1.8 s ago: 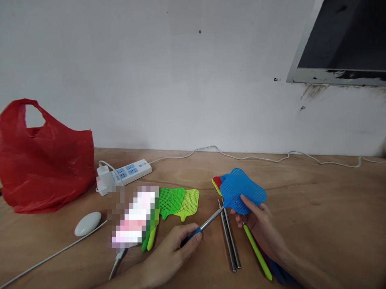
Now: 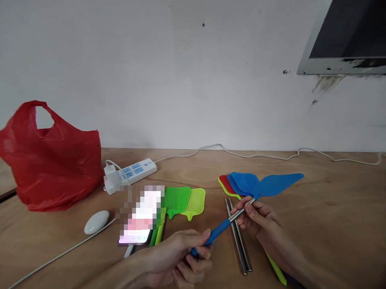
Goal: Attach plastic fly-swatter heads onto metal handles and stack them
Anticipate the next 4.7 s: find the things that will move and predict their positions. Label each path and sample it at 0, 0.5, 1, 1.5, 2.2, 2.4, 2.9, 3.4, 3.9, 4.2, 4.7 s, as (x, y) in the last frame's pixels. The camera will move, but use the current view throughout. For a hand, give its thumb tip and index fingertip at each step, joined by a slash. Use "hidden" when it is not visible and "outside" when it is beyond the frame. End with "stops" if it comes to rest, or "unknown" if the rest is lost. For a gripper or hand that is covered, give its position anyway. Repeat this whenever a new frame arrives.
blue fly-swatter head: (277, 185) (276, 184) (300, 177) (256, 169) (246, 169) (241, 172) (238, 173) (237, 175) (214, 195) (208, 206) (204, 212)
metal handle rod: (241, 211) (240, 211) (254, 196) (253, 228) (260, 234) (269, 235) (269, 237) (273, 238) (270, 249) (261, 251) (251, 245)
blue handle grip: (212, 236) (213, 236) (206, 239) (197, 233) (167, 212) stops
left hand: (216, 232)/(197, 254) (221, 243)/(209, 256) (209, 231)/(195, 257) (201, 234)/(192, 248) (192, 229)/(191, 234) (197, 234)/(196, 242) (199, 230)/(192, 208) (202, 232)/(201, 212) (191, 206)/(190, 192) (196, 207)/(197, 202) (196, 208)/(192, 202)
right hand: (246, 205)/(241, 209) (243, 205)/(239, 210) (268, 186)/(267, 190) (249, 191)/(249, 204) (245, 195)/(244, 210) (248, 192)/(243, 210) (247, 195)/(243, 213) (250, 195)/(246, 213) (237, 215)/(251, 237) (232, 224)/(248, 246) (228, 232)/(248, 254)

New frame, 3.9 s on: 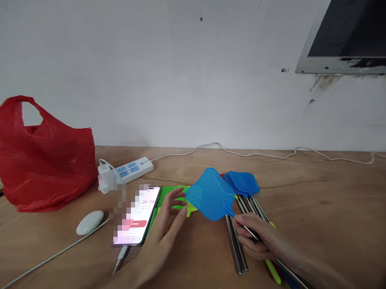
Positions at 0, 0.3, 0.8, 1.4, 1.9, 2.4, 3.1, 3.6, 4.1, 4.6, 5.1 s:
blue fly-swatter head: (210, 194) (204, 206) (201, 212) (202, 206) (205, 201) (200, 202) (198, 200) (200, 206) (209, 199) (200, 198) (200, 201)
metal handle rod: (265, 249) (256, 251) (246, 245) (246, 255) (243, 241) (244, 241) (244, 241) (266, 225) (256, 226) (243, 221) (247, 221)
left hand: (186, 206)/(186, 192) (191, 208)/(193, 201) (192, 208)/(189, 201) (187, 199)/(189, 194) (195, 208)/(193, 203) (193, 208)/(190, 223) (187, 200)/(184, 216) (192, 199)/(185, 217) (186, 187)/(185, 186) (195, 224)/(201, 208) (194, 224)/(199, 213)
right hand: (233, 215)/(247, 237) (228, 224)/(243, 246) (224, 232)/(244, 253) (228, 226)/(238, 252) (226, 222)/(232, 249) (231, 216)/(234, 222) (221, 221)/(239, 246) (239, 198)/(241, 217) (227, 202)/(218, 200) (218, 204)/(210, 201) (241, 185)/(236, 200)

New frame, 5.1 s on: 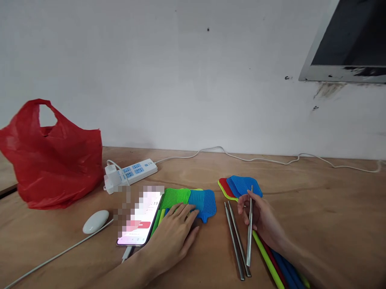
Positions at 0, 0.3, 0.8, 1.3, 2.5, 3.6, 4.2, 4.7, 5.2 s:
metal handle rod: (250, 226) (247, 226) (239, 217) (228, 221) (217, 233) (231, 245) (237, 245) (234, 240) (233, 241)
left hand: (197, 227)/(202, 216) (196, 228)/(199, 228) (193, 224)/(199, 224) (208, 243)/(201, 250) (211, 249)/(200, 262) (200, 237)/(199, 240) (197, 238)/(198, 243) stops
right hand: (244, 189)/(239, 204) (247, 192)/(239, 205) (248, 192)/(241, 203) (239, 204)/(234, 211) (232, 211)/(226, 210) (238, 200)/(235, 208) (228, 236)/(229, 229) (234, 219)/(233, 224) (253, 203)/(259, 209)

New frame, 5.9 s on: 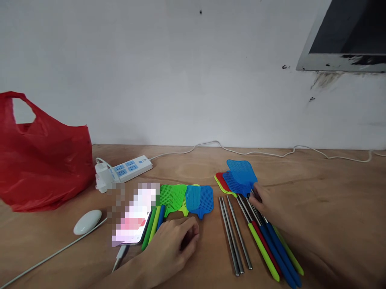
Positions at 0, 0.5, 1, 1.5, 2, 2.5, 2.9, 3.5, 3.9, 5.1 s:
blue fly-swatter head: (241, 173) (239, 166) (256, 184) (255, 201) (260, 205) (257, 206) (257, 207) (261, 209) (261, 212) (263, 178)
metal handle rod: hidden (254, 206) (220, 214) (215, 224) (215, 227) (216, 233) (216, 234) (216, 234) (215, 234) (234, 226)
blue handle grip: (279, 253) (273, 251) (196, 236) (189, 240) (188, 241) (190, 252) (193, 251) (192, 250) (190, 248) (186, 228)
left hand: (194, 236)/(194, 243) (195, 237)/(195, 244) (205, 239)/(204, 234) (204, 235)/(204, 246) (205, 236)/(200, 250) (210, 243)/(197, 270) (209, 245)/(206, 266) (209, 244)/(206, 259) (212, 242)/(216, 255) (188, 231)/(202, 225)

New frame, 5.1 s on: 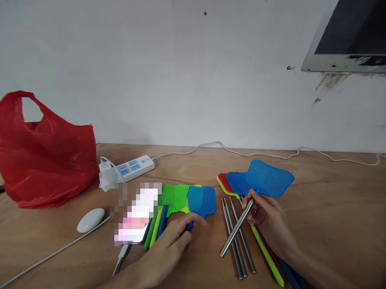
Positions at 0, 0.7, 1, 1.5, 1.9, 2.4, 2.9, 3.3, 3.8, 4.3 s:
blue fly-swatter head: (269, 179) (259, 176) (238, 174) (216, 192) (200, 223) (202, 212) (200, 215) (198, 208) (207, 232) (208, 206)
metal handle rod: (237, 228) (240, 239) (265, 242) (266, 249) (266, 260) (269, 256) (270, 259) (274, 259) (274, 241) (271, 240)
blue handle grip: (189, 228) hidden hidden hidden hidden hidden hidden hidden (171, 212) (171, 212)
left hand: (190, 231)/(204, 226) (172, 219)/(189, 202) (185, 217)/(196, 209) (186, 214)/(193, 193) (178, 213)/(198, 201) (190, 204)/(179, 221) (193, 202)/(185, 220) (187, 198)/(182, 215) (202, 216)/(190, 235) (189, 205)/(190, 195)
right hand: (250, 190)/(249, 203) (243, 194)/(243, 206) (241, 194)/(240, 208) (235, 209)/(229, 224) (229, 232)/(237, 256) (230, 230)/(238, 253) (225, 230)/(238, 254) (226, 224)/(239, 242) (235, 200)/(235, 214) (235, 205)/(223, 207)

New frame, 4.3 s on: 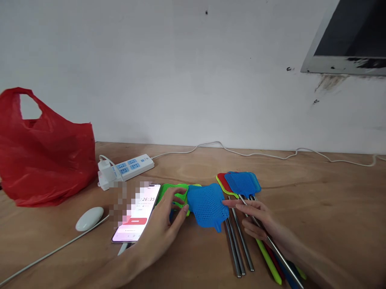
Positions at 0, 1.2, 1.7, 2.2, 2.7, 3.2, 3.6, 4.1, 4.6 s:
blue fly-swatter head: (207, 206) (188, 198) stops
metal handle rod: (269, 239) (261, 241) (240, 216) (241, 215) (242, 216) (230, 213) (216, 220) (211, 227) (212, 240)
left hand: (189, 204)/(189, 194) (181, 204)/(185, 202) (188, 213)/(192, 203) (174, 206)/(183, 193) (169, 210)/(183, 189) (190, 209)/(192, 216) (196, 230)/(191, 240) (195, 234)/(192, 240) (201, 251)/(180, 275)
right hand: (234, 204)/(223, 206) (252, 190)/(242, 206) (252, 189)/(246, 203) (255, 189)/(248, 204) (253, 190)/(248, 205) (245, 195)/(239, 207) (228, 210)/(225, 214) (227, 222)/(236, 239) (232, 230)/(235, 248)

